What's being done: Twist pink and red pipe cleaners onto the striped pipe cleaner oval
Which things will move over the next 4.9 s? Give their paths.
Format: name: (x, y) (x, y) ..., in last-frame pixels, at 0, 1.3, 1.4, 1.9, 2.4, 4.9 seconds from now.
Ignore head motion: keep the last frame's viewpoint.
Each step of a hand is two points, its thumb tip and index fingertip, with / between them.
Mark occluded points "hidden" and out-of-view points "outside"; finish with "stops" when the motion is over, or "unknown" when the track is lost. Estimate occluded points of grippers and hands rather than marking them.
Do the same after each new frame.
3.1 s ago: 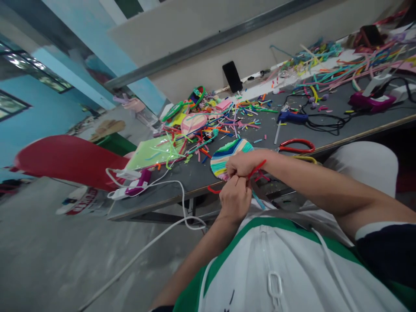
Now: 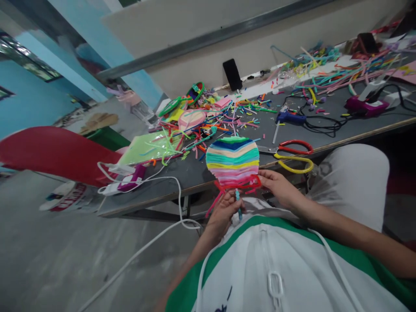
striped pipe cleaner oval: (233, 161) (237, 167) (238, 167) (238, 166) (239, 167) (257, 169)
red pipe cleaner: (237, 186) (223, 196) (223, 197) (232, 193) (232, 192) (231, 189)
left hand: (242, 201)/(240, 194) (236, 199)/(239, 203) (235, 199)/(238, 203) (232, 197)/(232, 201) (234, 196)/(234, 201) (237, 198)/(239, 201)
right hand: (257, 176)/(253, 174) (255, 189)/(250, 185) (255, 190)/(250, 185) (255, 191)/(252, 191) (255, 189)/(250, 185) (283, 165)/(264, 170)

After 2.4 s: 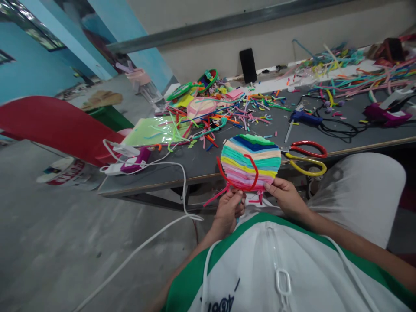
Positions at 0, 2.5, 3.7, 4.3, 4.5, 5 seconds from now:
striped pipe cleaner oval: (250, 161) (271, 166) (263, 165) (250, 160) (243, 155) (240, 148)
red pipe cleaner: (240, 186) (241, 183) (248, 190) (242, 185) (238, 182) (240, 176)
left hand: (243, 191)/(242, 196) (247, 193)/(248, 196) (250, 191)/(250, 200) (244, 187)/(243, 192) (241, 184)/(239, 190) (238, 179)/(237, 189)
right hand: (266, 186)/(261, 181) (299, 165)/(277, 167) (276, 173)/(271, 164) (273, 178)/(274, 169) (263, 187)/(268, 179) (248, 172)/(253, 170)

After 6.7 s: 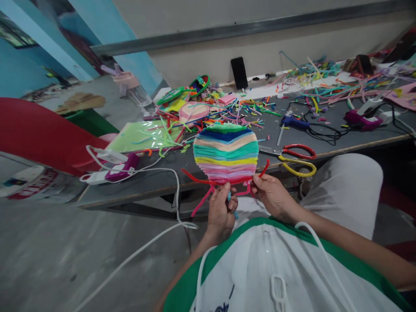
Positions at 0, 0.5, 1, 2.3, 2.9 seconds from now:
right hand: (253, 176)/(254, 183) (253, 177)/(255, 182) (254, 177)/(254, 181) (254, 179)/(257, 183) (256, 177)/(256, 174)

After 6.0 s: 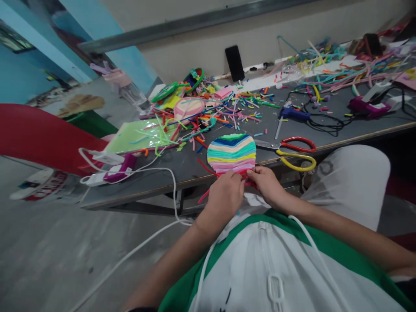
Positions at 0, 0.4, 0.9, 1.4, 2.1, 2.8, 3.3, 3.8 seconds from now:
striped pipe cleaner oval: (231, 154) (231, 153) (233, 154) (229, 155) (229, 156) (213, 160) stops
red pipe cleaner: (243, 173) (244, 174) (244, 174) (246, 174) (230, 182) (216, 190) stops
left hand: (244, 183)/(243, 184) (245, 182)/(245, 186) (241, 176)/(240, 183) (247, 173)/(245, 178) (231, 180)/(237, 184) (230, 178)/(235, 184) (234, 179)/(233, 175) unknown
right hand: (247, 172)/(247, 178) (247, 172)/(248, 179) (246, 173)/(250, 180) (245, 173)/(250, 178) (247, 176)/(247, 183) (246, 179)/(241, 179) (241, 181)/(243, 179) (245, 177)/(244, 181)

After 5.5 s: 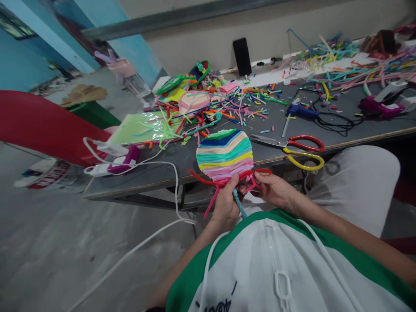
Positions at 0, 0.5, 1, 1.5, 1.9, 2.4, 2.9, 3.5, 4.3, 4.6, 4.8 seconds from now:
striped pipe cleaner oval: (225, 156) (217, 155) (221, 154) (242, 153) (260, 142) (260, 146) stops
red pipe cleaner: (229, 180) (227, 179) (227, 179) (240, 180) (248, 169) (244, 170) (242, 172) (240, 175) (243, 171) (241, 173) (241, 174)
right hand: (254, 175)/(251, 177) (268, 167)/(266, 164) (259, 171)/(255, 169) unknown

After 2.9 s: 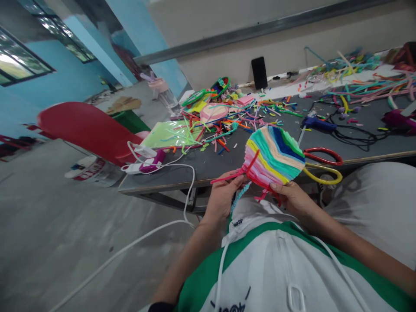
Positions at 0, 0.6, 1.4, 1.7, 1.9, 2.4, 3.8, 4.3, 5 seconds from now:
striped pipe cleaner oval: (274, 157) (272, 159) (276, 158) (273, 160) (274, 159) (276, 159) (260, 163) (261, 163) (258, 160)
left hand: (244, 177)/(241, 171) (241, 173)/(244, 173) (243, 176)/(246, 165) (239, 178)/(243, 169) (240, 176)/(246, 176) (245, 185)/(248, 179) (247, 183)/(247, 181) (245, 185)/(248, 185) (252, 186)/(254, 189)

